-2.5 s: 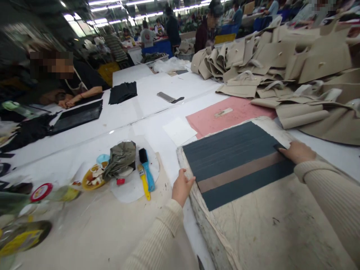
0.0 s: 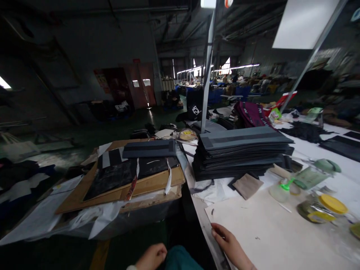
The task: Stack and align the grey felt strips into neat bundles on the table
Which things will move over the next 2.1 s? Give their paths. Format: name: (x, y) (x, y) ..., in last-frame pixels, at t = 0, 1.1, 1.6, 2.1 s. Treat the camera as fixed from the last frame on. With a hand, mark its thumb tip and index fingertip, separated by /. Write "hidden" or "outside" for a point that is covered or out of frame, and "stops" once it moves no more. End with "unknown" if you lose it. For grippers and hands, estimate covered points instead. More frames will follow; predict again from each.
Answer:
stack of dark grey felt panels: (150, 149) (142, 134) stops
right hand: (214, 232)/(210, 226) (167, 137)/(168, 139) stops

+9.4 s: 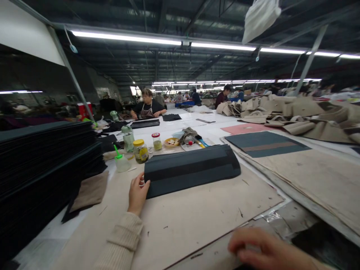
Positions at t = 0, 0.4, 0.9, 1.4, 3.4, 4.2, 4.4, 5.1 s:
stack of dark grey felt panels: (192, 170) (190, 170) (192, 170) (191, 160) stops
dark grey felt panel: hidden hidden (192, 171) (219, 211) (207, 192) (207, 192) (207, 192) (210, 191)
dark grey felt panel: hidden hidden hidden hidden (202, 221) (205, 233) stops
black fabric strip: hidden hidden hidden hidden (202, 216) (206, 230) stops
black fabric strip: hidden hidden (193, 170) hidden (197, 195) (197, 195) (197, 195) (207, 196)
left hand: (148, 181)/(145, 173) (148, 180)/(145, 175) (151, 182)/(149, 181) (210, 253)/(213, 261) (144, 235)/(136, 214) (139, 238)/(135, 215) (155, 208)/(156, 192) (170, 179)/(172, 179)
right hand: (239, 251)/(229, 248) (232, 154)/(230, 146) (228, 153)/(227, 148) (231, 159)/(223, 147) (239, 179)/(238, 179) (263, 205)/(265, 202) (253, 187)/(248, 179) (240, 186)/(241, 182)

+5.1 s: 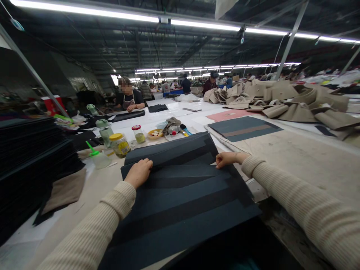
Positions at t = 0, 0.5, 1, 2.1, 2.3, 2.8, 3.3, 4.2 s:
dark grey felt panel: (180, 177) (174, 166) (170, 165) (170, 162) stops
dark grey felt panel: (186, 214) (186, 214) (186, 214) (181, 214) (179, 196) (176, 198) (177, 197) (181, 193)
black fabric strip: (186, 210) (186, 210) (186, 210) (181, 210) (179, 194) (180, 195) (180, 194) (184, 191)
black fabric strip: (180, 182) (174, 168) (170, 165) (171, 161) stops
left hand: (149, 170)/(151, 169) (134, 169)/(136, 168) (144, 180)/(149, 173) (125, 215)/(122, 216) (126, 196)/(125, 198) (120, 198)/(123, 188) (122, 199)/(125, 187) (129, 201)/(133, 191)
right hand: (218, 168)/(219, 165) (205, 145)/(204, 144) (200, 166)/(193, 158) (219, 176)/(221, 173) (216, 165)/(218, 164) (143, 202)/(138, 199) (124, 214)/(122, 212) (135, 216)/(134, 220)

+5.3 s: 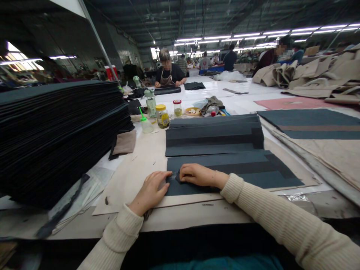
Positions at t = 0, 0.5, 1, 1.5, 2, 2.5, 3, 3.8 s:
dark grey felt panel: (228, 170) (228, 170) (228, 170) (228, 170) (228, 170) (222, 172) (225, 172) (218, 160)
black fabric strip: (228, 168) (230, 163) (266, 164) (265, 160) (217, 169) (218, 169) (221, 169) (215, 170)
left hand: (167, 184)/(172, 174) (169, 181)/(173, 178) (172, 183)/(171, 178) (188, 172)/(182, 153) (179, 163)/(177, 157) (168, 169)/(165, 161) (173, 170)/(178, 165) (171, 151)/(173, 149)
right hand: (181, 180)/(181, 183) (255, 151)/(248, 152) (310, 146)/(308, 147) (265, 115)/(256, 114) (240, 155)/(231, 146) (276, 172)/(270, 164) (275, 173)/(269, 166) (224, 157)/(220, 154)

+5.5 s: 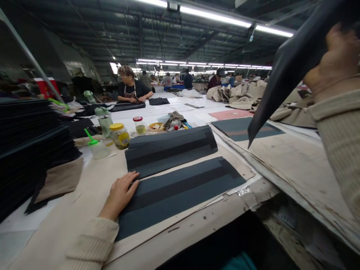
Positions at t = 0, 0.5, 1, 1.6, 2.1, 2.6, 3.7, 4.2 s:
dark grey felt panel: hidden (202, 196) (197, 203) stops
black fabric strip: hidden (202, 193) (198, 199) (197, 199) (185, 205) (218, 188) (289, 181) (289, 179)
left hand: (139, 182)/(140, 175) (129, 188)/(132, 182) (134, 198)/(138, 190) (138, 200)/(143, 193) (140, 199)/(146, 197) (141, 199)/(145, 196) unknown

